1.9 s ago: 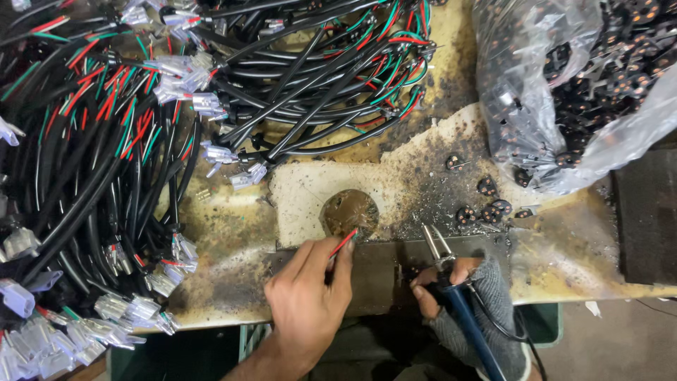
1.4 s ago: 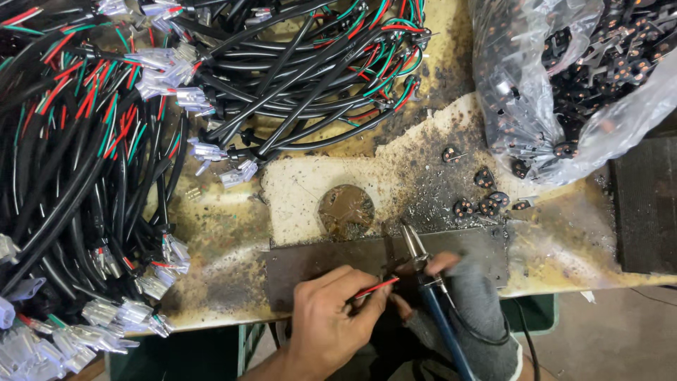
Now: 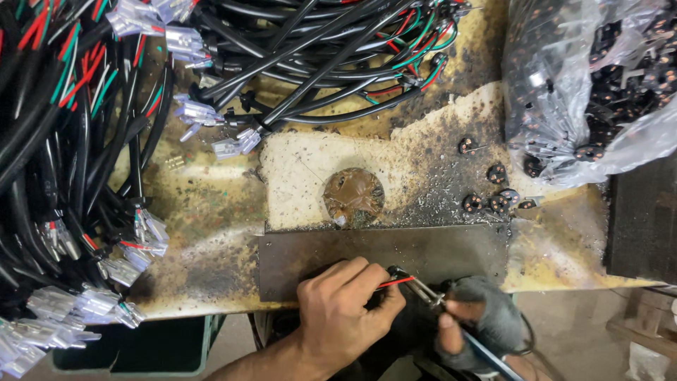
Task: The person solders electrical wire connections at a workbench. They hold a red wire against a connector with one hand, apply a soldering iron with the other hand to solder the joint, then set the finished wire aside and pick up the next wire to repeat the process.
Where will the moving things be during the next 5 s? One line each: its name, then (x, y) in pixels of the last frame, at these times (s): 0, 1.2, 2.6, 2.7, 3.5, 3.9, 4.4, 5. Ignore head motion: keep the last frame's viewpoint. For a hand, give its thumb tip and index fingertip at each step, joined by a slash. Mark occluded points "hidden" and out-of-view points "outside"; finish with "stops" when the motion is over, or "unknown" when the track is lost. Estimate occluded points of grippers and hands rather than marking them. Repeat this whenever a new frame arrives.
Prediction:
blue-handled soldering iron: (465, 332) (473, 340) (458, 296) (447, 287) (420, 284) (416, 289) (401, 284) (408, 289)
black cable with red and green wires: (381, 287) (385, 287) (382, 280) (379, 276) (338, 240) (330, 254) (368, 267) (355, 269)
small round black connector: (396, 272) (396, 272) (396, 272) (389, 268) (357, 248) (364, 268) (372, 261) (372, 263)
left hand: (394, 284)/(378, 288) (395, 281)/(379, 287) (396, 281)/(377, 281) (394, 278)/(374, 275) (334, 239)/(325, 246) (344, 245)/(329, 256) (370, 274)/(369, 267) (363, 271)/(351, 265)
right hand: (443, 311)/(450, 310) (445, 320)/(454, 310) (425, 285)/(446, 274) (407, 270)/(441, 259) (376, 263)/(416, 254) (377, 285)/(402, 259) (409, 253)/(392, 258) (404, 259)/(399, 263)

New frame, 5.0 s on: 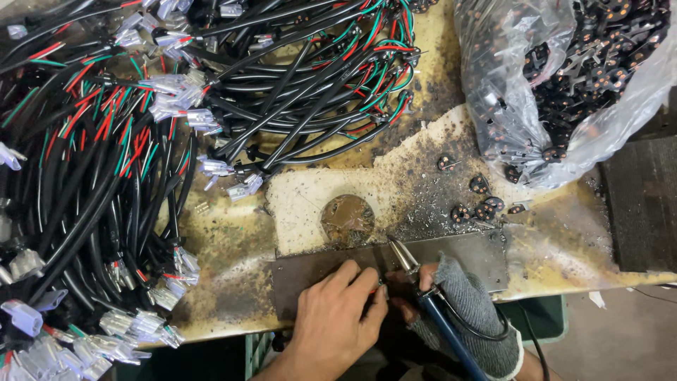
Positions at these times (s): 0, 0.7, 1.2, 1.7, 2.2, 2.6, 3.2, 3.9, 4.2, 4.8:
blue-handled soldering iron: (434, 309) (460, 337) (464, 326) (466, 338) (469, 333) (474, 340) (480, 357) (483, 348) (480, 353) (532, 315)
black cable with red and green wires: (374, 291) (380, 294) (389, 291) (384, 293) (384, 298) (388, 305) (390, 318) (382, 313) (382, 316) (378, 311)
small round black connector: (382, 282) (393, 281) (399, 278) (395, 281) (395, 282) (398, 283) (400, 290) (394, 286) stops
left hand: (382, 292)/(370, 287) (396, 293)/(380, 294) (405, 287)/(390, 292) (399, 289)/(381, 293) (396, 293)/(385, 294) (402, 297)/(390, 297) (402, 304)/(390, 307) (396, 298)/(383, 300) (397, 302)/(384, 302) (390, 291)/(379, 294)
right hand: (426, 279)/(422, 284) (439, 325)/(449, 312) (446, 319)/(455, 311) (448, 321)/(456, 311) (439, 310)/(443, 326) (444, 323)/(447, 333) (458, 334)/(467, 356) (445, 309)/(456, 316) (454, 328)/(462, 326) (456, 291)/(470, 269)

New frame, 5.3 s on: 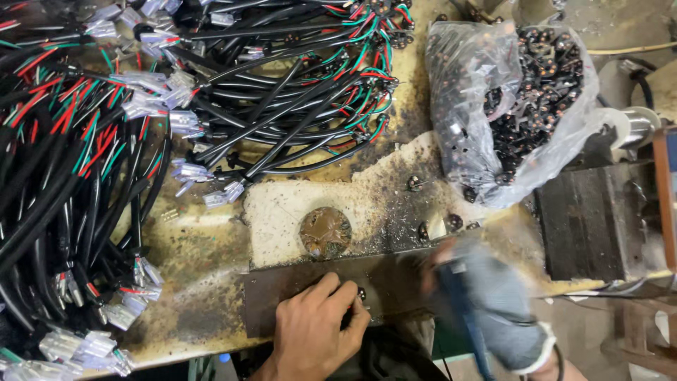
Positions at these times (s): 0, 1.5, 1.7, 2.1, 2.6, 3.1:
blue-handled soldering iron: (463, 307) (417, 302) (414, 304) (407, 298) (399, 290) (422, 297)
black cable with red and green wires: (348, 314) hidden hidden (321, 293) (269, 138) (269, 138)
black cable with red and green wires: hidden hidden hidden hidden (88, 209) (77, 192)
small round black connector: (361, 294) hidden hidden (348, 286) hidden hidden
left hand: (359, 302)/(347, 303) (365, 300)/(355, 302) (362, 304)/(352, 306) (312, 289)/(307, 283) (141, 228)/(127, 237) (217, 273)/(201, 274)
right hand: (463, 242)/(450, 242) (376, 292)/(411, 272) (376, 292)/(408, 275) (369, 288)/(403, 269) (363, 284)/(397, 266) (394, 288)/(415, 266)

